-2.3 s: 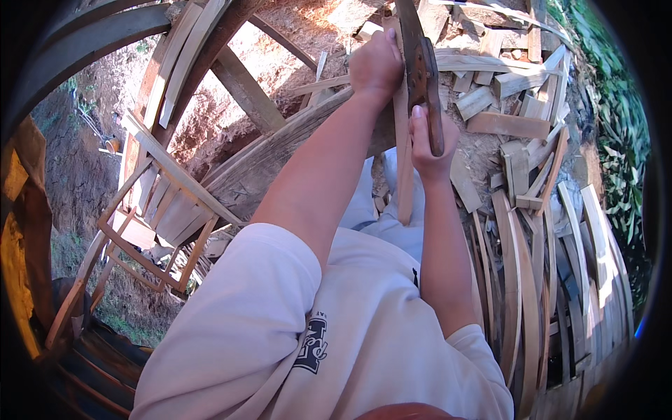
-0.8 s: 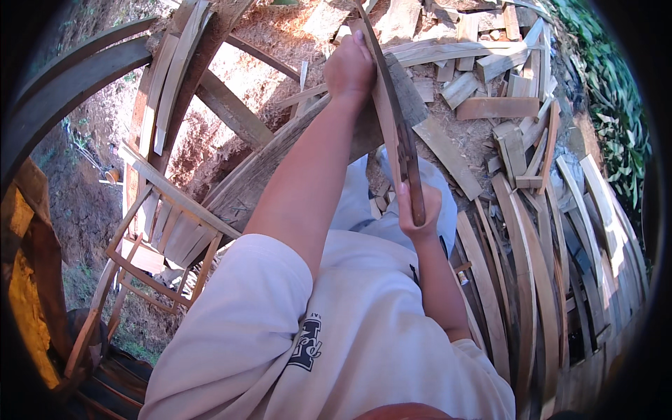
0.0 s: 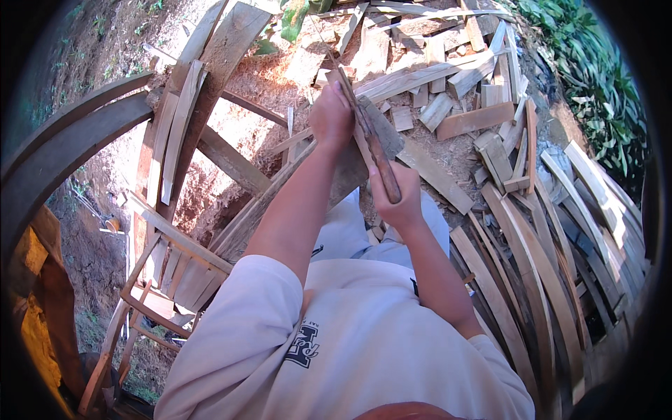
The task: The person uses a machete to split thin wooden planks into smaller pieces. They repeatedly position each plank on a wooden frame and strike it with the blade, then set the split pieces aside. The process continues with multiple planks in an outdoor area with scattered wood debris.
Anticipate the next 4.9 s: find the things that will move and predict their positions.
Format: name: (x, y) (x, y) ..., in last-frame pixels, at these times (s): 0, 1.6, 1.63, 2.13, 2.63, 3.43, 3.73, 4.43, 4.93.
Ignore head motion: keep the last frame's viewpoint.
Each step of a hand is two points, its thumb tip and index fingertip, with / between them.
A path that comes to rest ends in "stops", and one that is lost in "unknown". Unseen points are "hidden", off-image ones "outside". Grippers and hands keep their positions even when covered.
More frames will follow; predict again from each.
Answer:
hand saw with brown wooden handle: (355, 105) (401, 188) (400, 188) (349, 85) (342, 88) (390, 183) (394, 169) (362, 107) (394, 202)
thin light wooden plank: (361, 142) (373, 154) (373, 155) (371, 152) (347, 130) (367, 147) (372, 148) (365, 145) (368, 156)
right hand: (373, 167)/(379, 181) (420, 295)/(420, 300) (419, 296)/(420, 301) (366, 125)/(371, 138) (354, 145)/(361, 155) (418, 289)/(421, 298) (420, 263)/(423, 275) (376, 177)/(378, 186) (416, 308)/(419, 315)

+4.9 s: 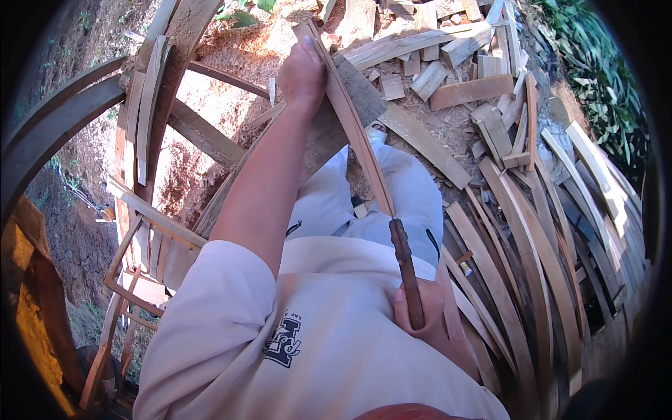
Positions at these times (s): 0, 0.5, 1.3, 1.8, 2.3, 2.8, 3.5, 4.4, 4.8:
hand saw with brown wooden handle: (376, 168) (326, 50) (384, 161) (335, 57) (379, 148) (341, 74) (314, 52) (383, 174) (354, 110)
thin light wooden plank: (350, 121) (349, 116) (352, 114) (351, 113) (355, 115) (349, 114) (335, 102) (351, 116) (349, 109)
right hand: (400, 290)/(405, 298) (347, 102)/(355, 117) (411, 280)/(409, 278) (355, 111)/(361, 126) (405, 255)/(404, 259) (363, 133)/(368, 145) (327, 124)/(335, 133) (408, 290)/(407, 294) (376, 181)/(382, 191)

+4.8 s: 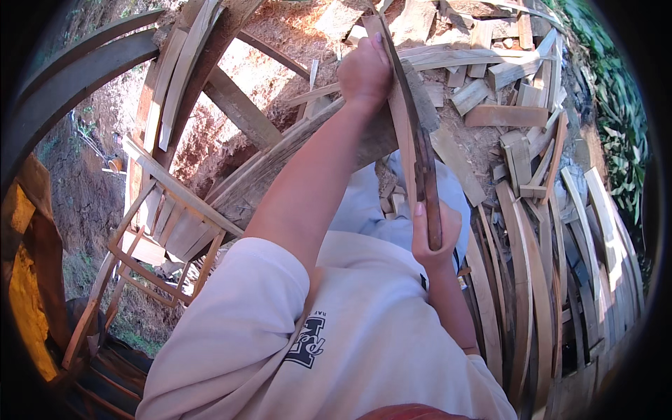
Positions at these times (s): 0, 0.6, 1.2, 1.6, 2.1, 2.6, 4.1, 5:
hand saw with brown wooden handle: (415, 126) (408, 70) (425, 173) (405, 50) (417, 153) (417, 118) (408, 65) (418, 146)
right hand: (418, 203)/(420, 213) (409, 137)/(411, 152) (423, 290)/(421, 295) (409, 113)/(414, 129) (418, 259)/(418, 262) (423, 201)/(422, 208) (409, 126)/(413, 141) (419, 246)/(422, 252)

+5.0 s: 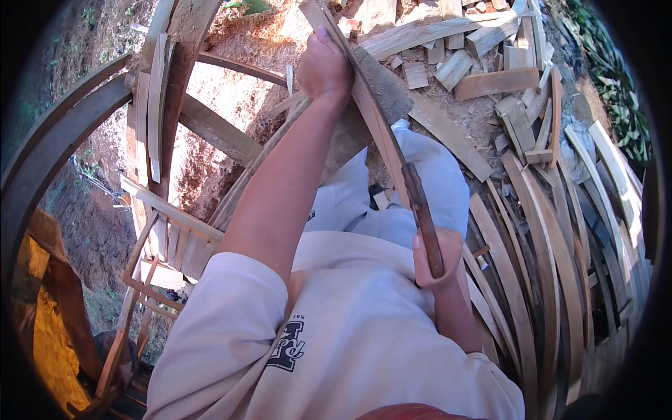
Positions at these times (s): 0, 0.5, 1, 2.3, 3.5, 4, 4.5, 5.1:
hand saw with brown wooden handle: (388, 131) (347, 58) (375, 111) (405, 173) (403, 161) (367, 77) (359, 79) (390, 123)
right hand: (413, 233)/(417, 239) (364, 122)/(374, 135) (396, 201)/(397, 208) (427, 286)/(426, 287) (431, 282)/(431, 287) (387, 143)/(394, 156) (375, 149)/(382, 161) (404, 219)/(407, 226)

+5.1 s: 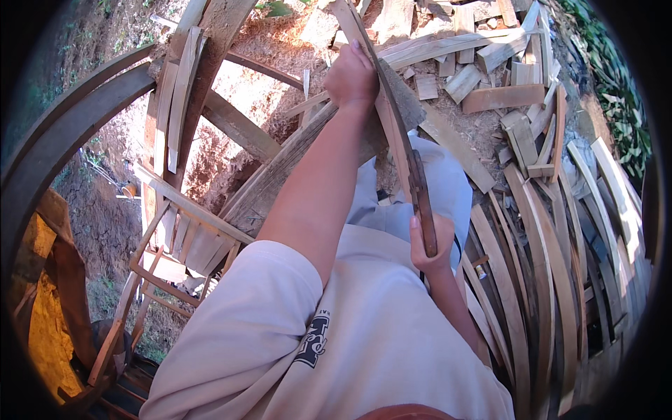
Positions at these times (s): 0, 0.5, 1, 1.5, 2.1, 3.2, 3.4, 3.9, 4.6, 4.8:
hand saw with brown wooden handle: (404, 131) (392, 133) (381, 74) (383, 66) (382, 50) (419, 122) (404, 114) (406, 122) (401, 122) (399, 109)
right hand: (413, 220)/(415, 226) (408, 238)/(414, 246) (396, 134)/(406, 150) (402, 103)/(402, 117) (357, 1)/(374, 29) (425, 208)/(427, 209) (412, 204)/(415, 205) (413, 213)/(416, 213) (412, 200)/(415, 204) (412, 174)/(416, 183)

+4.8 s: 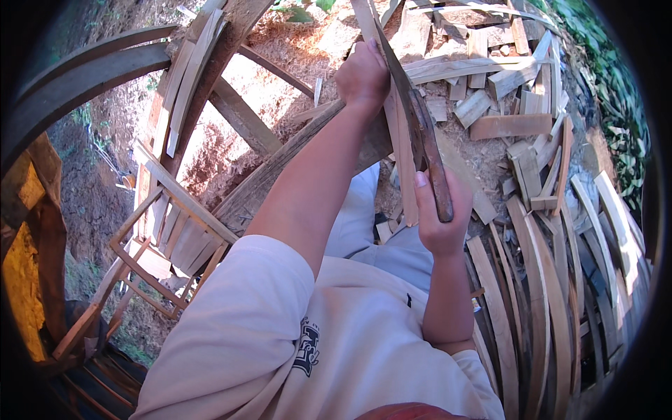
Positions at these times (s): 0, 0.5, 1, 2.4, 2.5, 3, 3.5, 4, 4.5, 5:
hand saw with brown wooden handle: (410, 105) (392, 63) (393, 128) (387, 71) (391, 74) (408, 101) (416, 153) (406, 143) (420, 140) (390, 45)
thin light wooden plank: (396, 113) (381, 107) (389, 120) (374, 96) (381, 108) (395, 105) (397, 118) (394, 109) stops
left hand: (372, 43)/(368, 58) (359, 43)/(356, 59) (358, 42)/(358, 60) (361, 47)/(361, 61) (365, 48)/(364, 63) (377, 51)/(375, 66) (372, 47)/(371, 65) (369, 48)/(366, 64) (371, 46)/(371, 63) (376, 51)/(374, 69)
right hand: (418, 175)/(423, 185) (385, 138)/(395, 153) (397, 220)/(400, 223) (394, 141)/(399, 151) (399, 141)/(401, 150) (408, 184)/(407, 186) (422, 251)/(421, 254) (412, 239)/(413, 241) (432, 230)/(430, 238) (397, 98)/(405, 113)

